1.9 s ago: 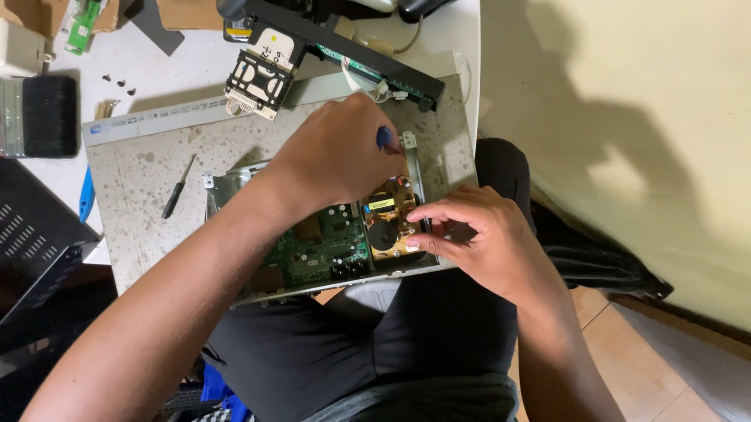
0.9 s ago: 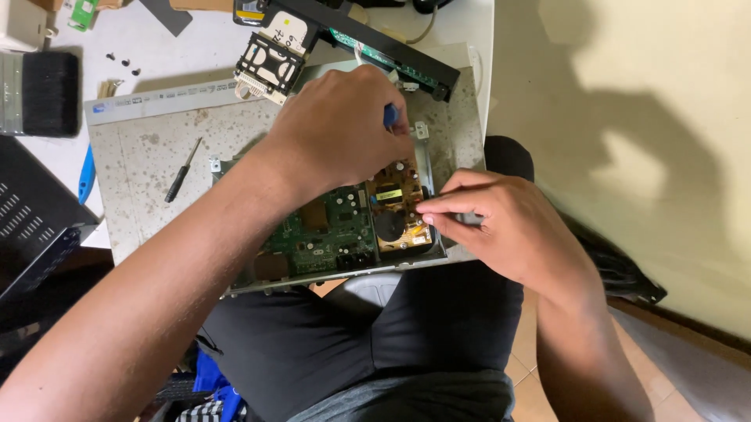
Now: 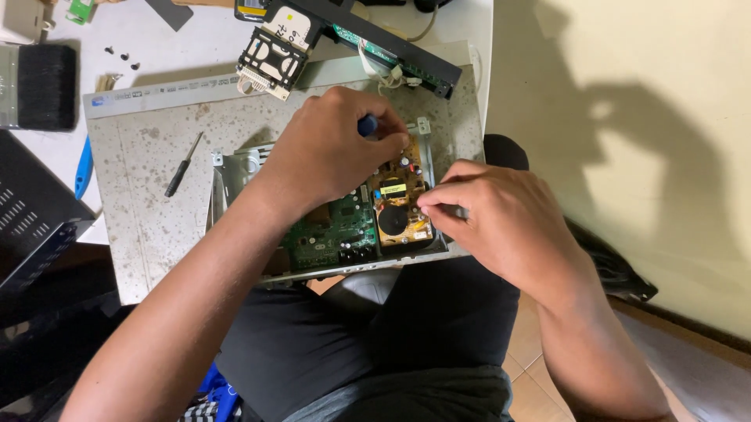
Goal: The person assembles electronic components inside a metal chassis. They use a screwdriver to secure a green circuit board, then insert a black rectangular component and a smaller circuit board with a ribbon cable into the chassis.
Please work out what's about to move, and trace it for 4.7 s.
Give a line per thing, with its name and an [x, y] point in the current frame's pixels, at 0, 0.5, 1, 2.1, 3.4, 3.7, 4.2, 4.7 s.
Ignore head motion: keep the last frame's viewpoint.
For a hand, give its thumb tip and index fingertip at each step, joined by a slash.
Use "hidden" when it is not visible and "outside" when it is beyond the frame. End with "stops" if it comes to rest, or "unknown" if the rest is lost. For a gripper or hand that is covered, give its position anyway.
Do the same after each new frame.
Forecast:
blue-handled screwdriver: [368, 125] [370, 129] [383, 123] [406, 104] [374, 111] [383, 120] [393, 128] [401, 132]
left hand: [399, 143]/[397, 141] [401, 143]/[403, 141] [400, 151]/[395, 147] [392, 146]/[381, 144] [405, 119]/[389, 101] [410, 132]/[395, 111] [413, 139]/[411, 122] [428, 164]/[433, 144]
right hand: [433, 210]/[421, 205] [429, 211]/[422, 202] [422, 182]/[421, 167] [419, 177]/[423, 169] [420, 177]/[412, 159] [421, 178]/[415, 164] [422, 180]/[419, 169] [425, 178]/[431, 179]

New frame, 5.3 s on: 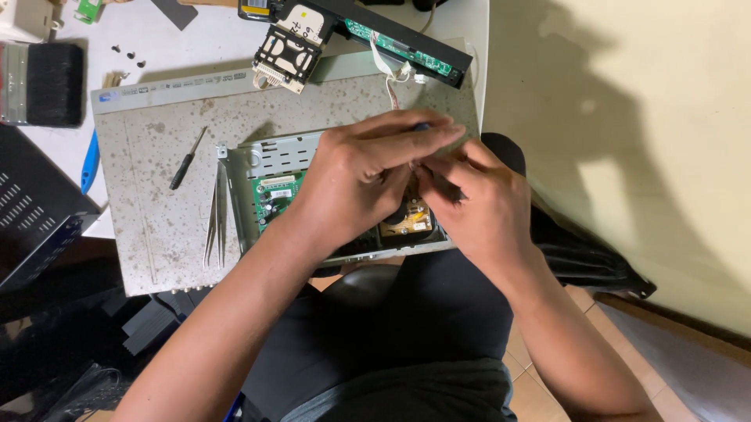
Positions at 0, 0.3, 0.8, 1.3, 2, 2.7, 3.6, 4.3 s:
blue-handled screwdriver: [421, 128] [421, 128] [405, 118] [417, 120] [425, 113] [425, 127] [415, 115] [395, 234]
left hand: [413, 161]/[451, 123] [417, 149]/[408, 90] [391, 150]/[406, 60] [400, 153]/[394, 78] [419, 152]/[405, 100] [415, 155]/[409, 113] [418, 149]/[421, 98] [399, 241]/[396, 219]
right hand: [429, 174]/[429, 159] [432, 144]/[441, 96] [392, 130]/[403, 103] [391, 136]/[402, 104] [417, 130]/[418, 96] [409, 145]/[416, 104] [459, 141]/[469, 106] [427, 201]/[422, 195]

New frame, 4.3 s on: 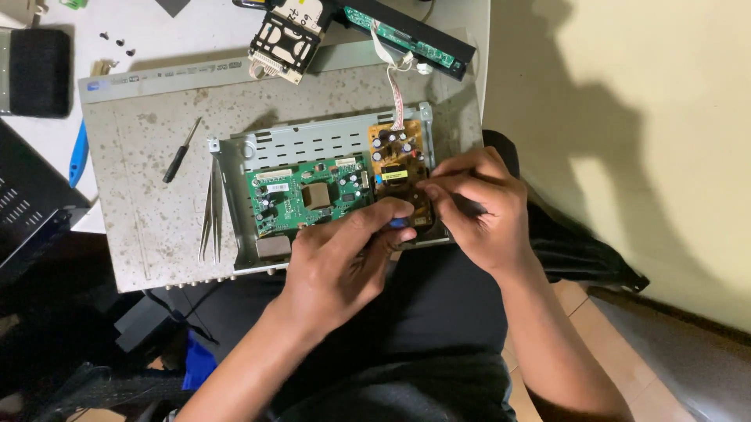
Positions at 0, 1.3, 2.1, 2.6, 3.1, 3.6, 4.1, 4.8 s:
blue-handled screwdriver: [399, 222] [409, 214] [407, 227] [406, 235] [412, 229] hidden hidden hidden
left hand: [402, 229]/[400, 205] [406, 235]/[403, 214] [417, 233]/[409, 231] [416, 242]/[417, 203] [415, 231]/[427, 208] [421, 226]/[438, 207] [429, 266]/[464, 246] [264, 279]/[251, 244]
right hand: [428, 191]/[424, 185] [406, 223]/[403, 202] [409, 228]/[397, 224] [399, 239]/[403, 225] [431, 149]/[417, 136] [425, 156]/[419, 140] [422, 156]/[425, 138] [427, 163]/[425, 150]

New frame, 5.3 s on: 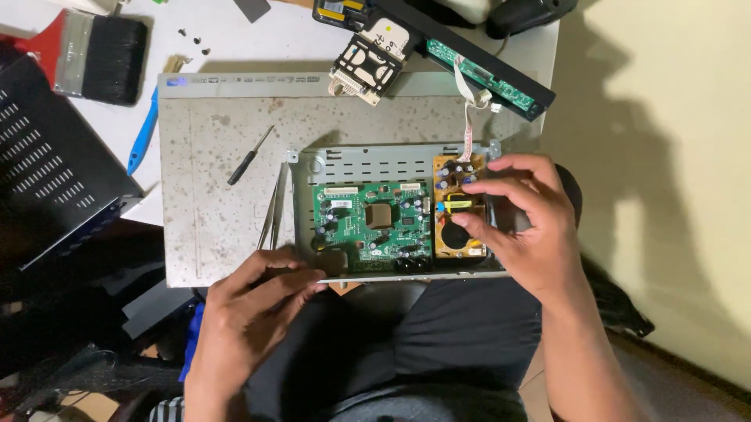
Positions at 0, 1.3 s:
left hand: [317, 292]/[318, 273] [217, 135]/[218, 96]
right hand: [455, 221]/[467, 190] [494, 195]/[493, 180]

